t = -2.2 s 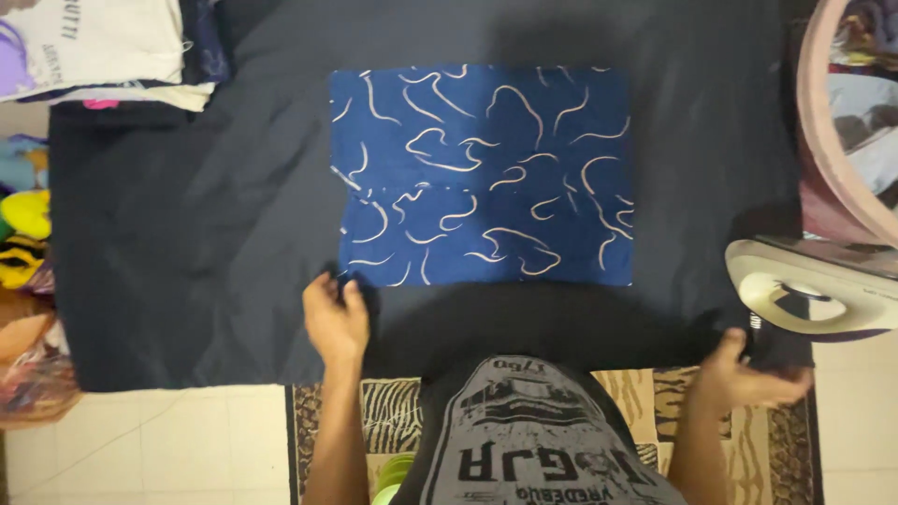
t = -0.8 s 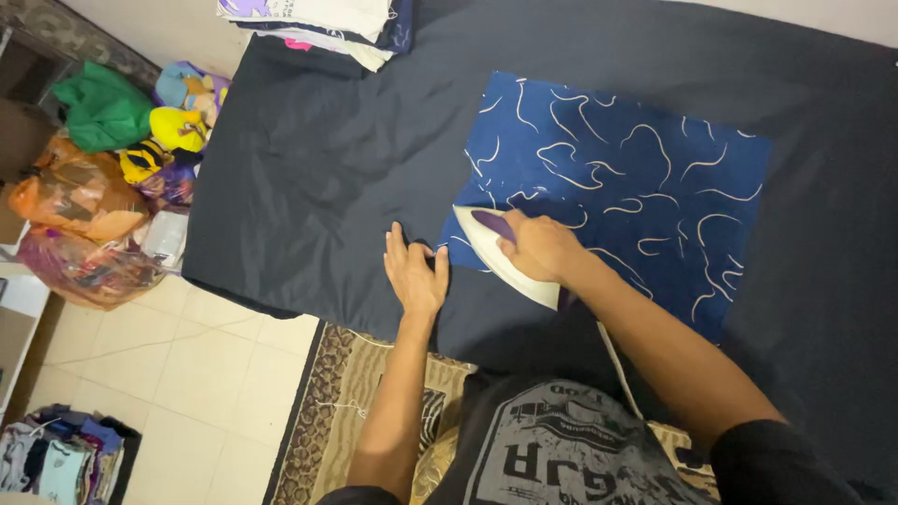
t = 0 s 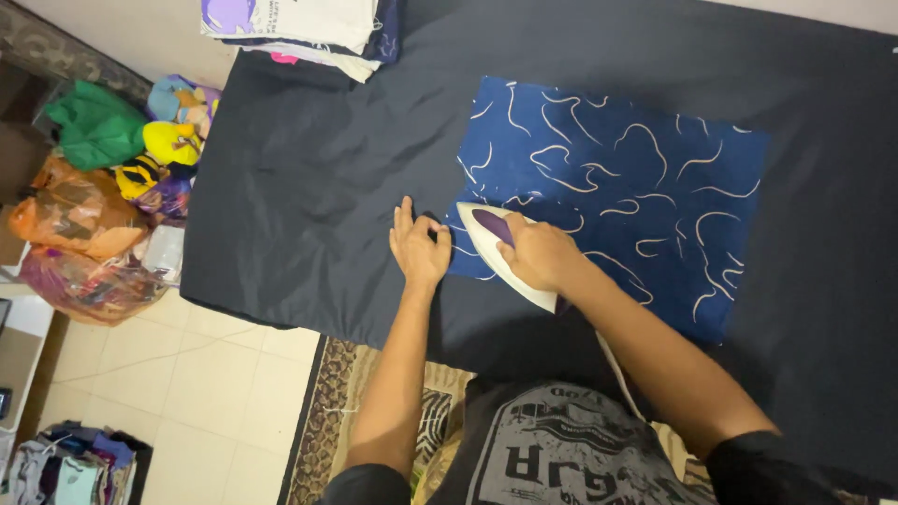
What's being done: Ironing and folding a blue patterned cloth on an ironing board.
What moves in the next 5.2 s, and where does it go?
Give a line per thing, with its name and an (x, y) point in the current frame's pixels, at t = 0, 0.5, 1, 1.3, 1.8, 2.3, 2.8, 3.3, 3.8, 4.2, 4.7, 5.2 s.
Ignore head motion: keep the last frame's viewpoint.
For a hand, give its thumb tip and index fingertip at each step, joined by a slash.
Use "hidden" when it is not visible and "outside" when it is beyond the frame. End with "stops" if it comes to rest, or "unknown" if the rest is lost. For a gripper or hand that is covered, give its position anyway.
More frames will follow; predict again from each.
left hand: (446, 230)/(438, 234) (438, 231)/(433, 232) (444, 227)/(435, 227) (454, 217)/(447, 217) (444, 220)/(439, 218) (440, 252)/(431, 254) (436, 248)/(432, 249) (433, 251)/(431, 251) (433, 248)/(429, 250) (433, 248)/(428, 250) (433, 250)/(427, 251) (429, 274)/(425, 272)
right hand: (504, 241)/(517, 229) (501, 247)/(512, 235) (503, 235)/(520, 226) (507, 244)/(528, 240) (502, 240)/(520, 238) (501, 241)/(515, 235) (501, 252)/(515, 242) (499, 244)/(513, 234) (495, 259)/(504, 248) (489, 252)/(501, 241) (493, 245)/(508, 234) (491, 268)/(498, 252)

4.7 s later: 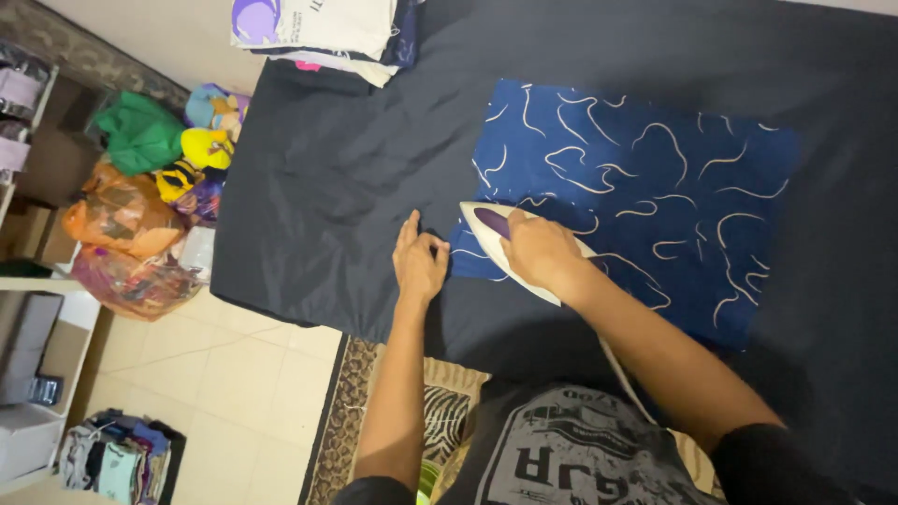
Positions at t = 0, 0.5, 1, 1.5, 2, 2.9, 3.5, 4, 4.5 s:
white and purple iron: (525, 250) (520, 256) (551, 243) (703, 272) (676, 245) (771, 262) (598, 245) (769, 252) outside
left hand: (447, 246)/(441, 247) (442, 270)/(438, 268) (481, 226)/(473, 194) (499, 226)/(481, 189) (496, 230)/(476, 193) (489, 228)/(475, 191) (472, 229)/(470, 188) stops
right hand: (505, 242)/(521, 231) (503, 264)/(510, 249) (532, 236)/(539, 198) (708, 274)/(716, 234) (653, 252)/(648, 224) (726, 248)/(737, 213) (577, 233)/(567, 208) (775, 245)/(787, 209) (895, 267)/outside

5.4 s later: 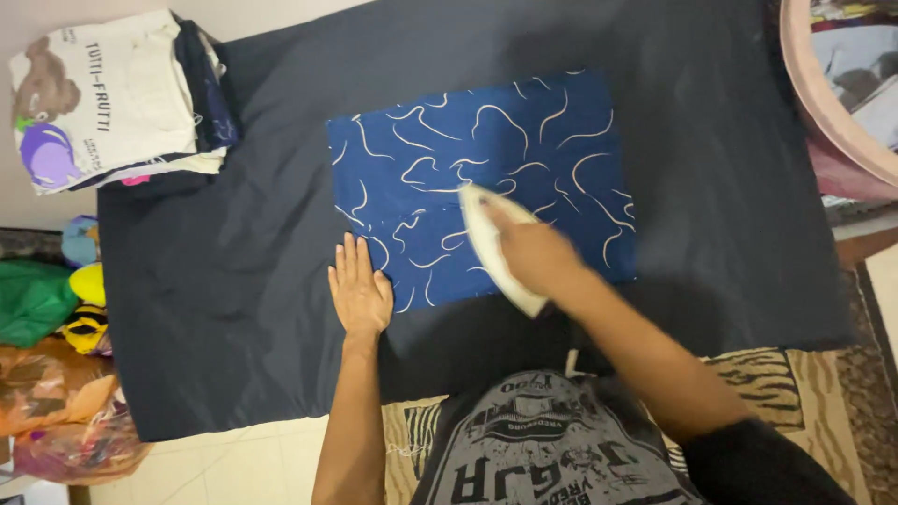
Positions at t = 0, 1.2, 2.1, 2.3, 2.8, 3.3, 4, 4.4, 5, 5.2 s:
blue patterned cloth: (483, 196) (488, 222) (514, 220) (508, 235) (505, 248) (486, 241) (500, 259) (505, 253) (497, 267) (497, 267)
white and purple iron: (505, 245) (783, 293) (782, 280) stops
left hand: (380, 276)/(363, 240) (358, 250)/(342, 227) (363, 158)/(360, 146) (343, 189)/(341, 183) (361, 285)/(357, 259) (357, 218)/(342, 217) (367, 218)/(342, 203) (400, 236)/(369, 208) (401, 236)/(369, 207) (456, 246)/(420, 203)
right hand: (506, 242)/(491, 217) (783, 317)/(833, 305) (640, 129)/(642, 121) (654, 172)/(656, 159) (620, 248)/(619, 233) (610, 184)/(629, 180) (618, 203)/(634, 180) (610, 257)/(615, 237) (639, 263)/(646, 251) (677, 313)/(709, 309)

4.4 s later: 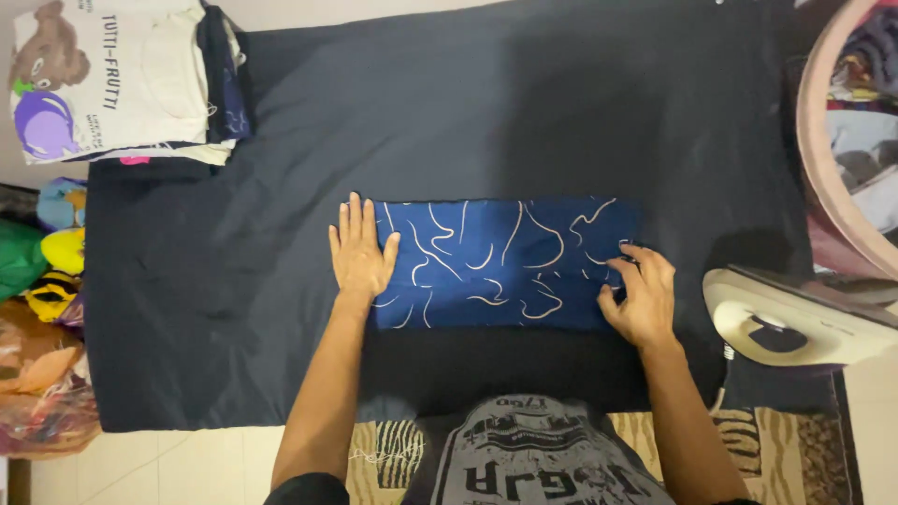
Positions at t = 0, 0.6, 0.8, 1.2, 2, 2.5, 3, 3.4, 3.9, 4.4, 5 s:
blue patterned cloth: (501, 264) (483, 285) stops
white and purple iron: (790, 320) (790, 320) (790, 320) (806, 340) (426, 287) (393, 289) (387, 299) (407, 304) (454, 296) (484, 288) (516, 312)
left hand: (397, 236)/(368, 204) (398, 236)/(368, 204) (455, 252)/(423, 206) (503, 293)/(491, 244) (475, 256)/(474, 217) (485, 258)/(485, 220) (487, 262)/(486, 224) (488, 263)/(487, 225) stops
right hand: (605, 278)/(611, 259) (633, 286)/(640, 275) (665, 339)/(696, 338) (750, 337)/(810, 330) (501, 242)/(510, 211) (495, 252)/(502, 220) (510, 280)/(518, 248) (533, 287)/(542, 256) (573, 274)/(578, 246) (599, 267)/(606, 240) (631, 308)/(644, 280)

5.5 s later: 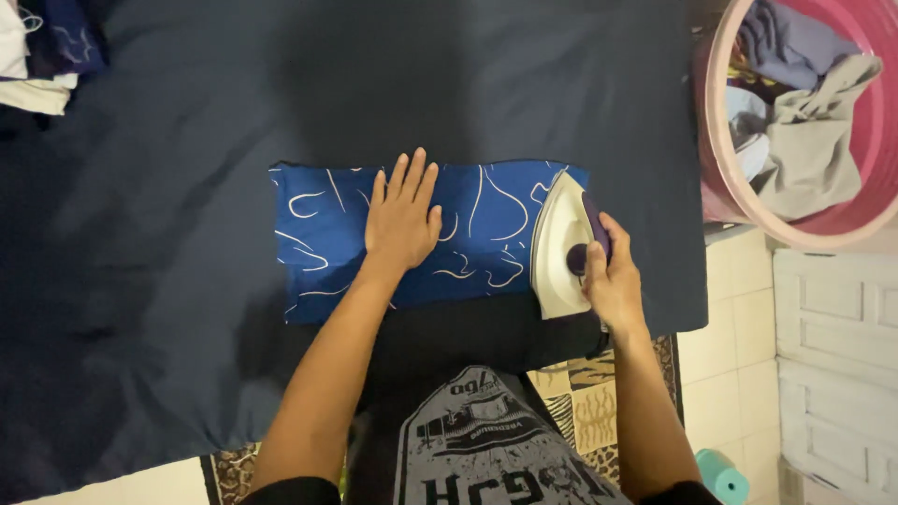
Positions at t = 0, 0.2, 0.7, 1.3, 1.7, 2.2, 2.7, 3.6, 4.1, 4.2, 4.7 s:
white and purple iron: (570, 248) (578, 237) (585, 239) (592, 210) (573, 229) (549, 224) (524, 212) (502, 232) (485, 239) (477, 238) (439, 207)
left hand: (437, 211)/(432, 166) (437, 209)/(433, 167) (436, 210)/(431, 167) (437, 209)/(433, 167) (437, 211)/(433, 169) (437, 211)/(433, 168) (437, 210)/(432, 167) (436, 210)/(431, 166) (422, 208)/(408, 162) (387, 200)/(367, 155) (292, 180)/(258, 134)
right hand: (597, 246)/(602, 221) (604, 232)/(610, 207) (610, 234)/(617, 209) (620, 197)/(624, 173) (595, 219)/(597, 193) (570, 210)/(569, 185) (542, 196)/(539, 168) (517, 222)/(511, 189) (495, 232)/(490, 198) (479, 233)/(475, 192) (432, 189)/(430, 147)

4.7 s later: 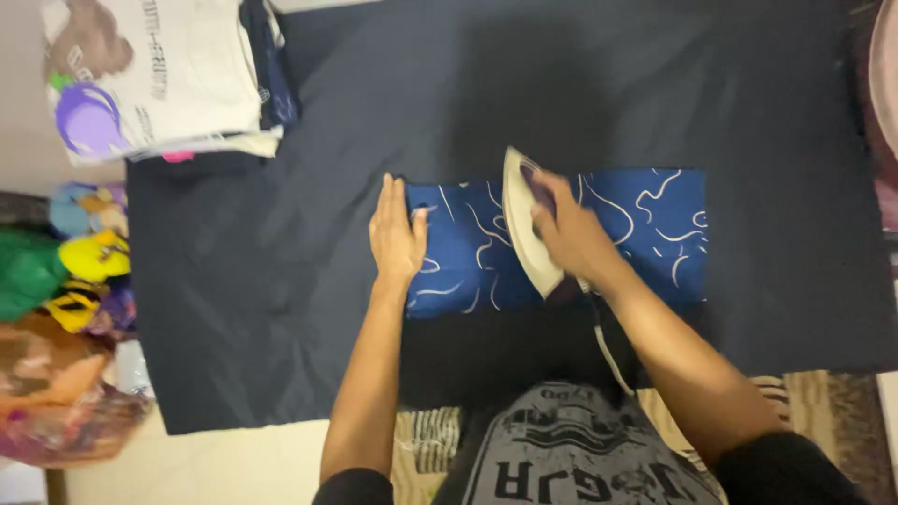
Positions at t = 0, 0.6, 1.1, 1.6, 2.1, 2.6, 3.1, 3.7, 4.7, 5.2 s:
white and purple iron: (540, 227) (521, 254) (492, 243) (467, 241) (455, 232) (436, 214) (433, 237) (428, 245) (460, 248) (444, 225)
left hand: (426, 215)/(403, 182) (402, 196)/(396, 197) (397, 192)/(392, 200) (392, 221)/(389, 230) (400, 246)/(397, 248) (401, 254)/(398, 256) (399, 256)/(398, 256) (382, 264)/(385, 263) (402, 196)/(403, 195) (401, 196)/(404, 196)
right hand: (532, 211)/(532, 177) (503, 245)/(498, 214) (473, 241)/(466, 212) (450, 234)/(434, 210) (441, 227)/(425, 205) (418, 207)/(400, 183) (415, 234)/(399, 210) (405, 243)/(385, 221) (438, 237)/(437, 209) (421, 210)/(424, 181)

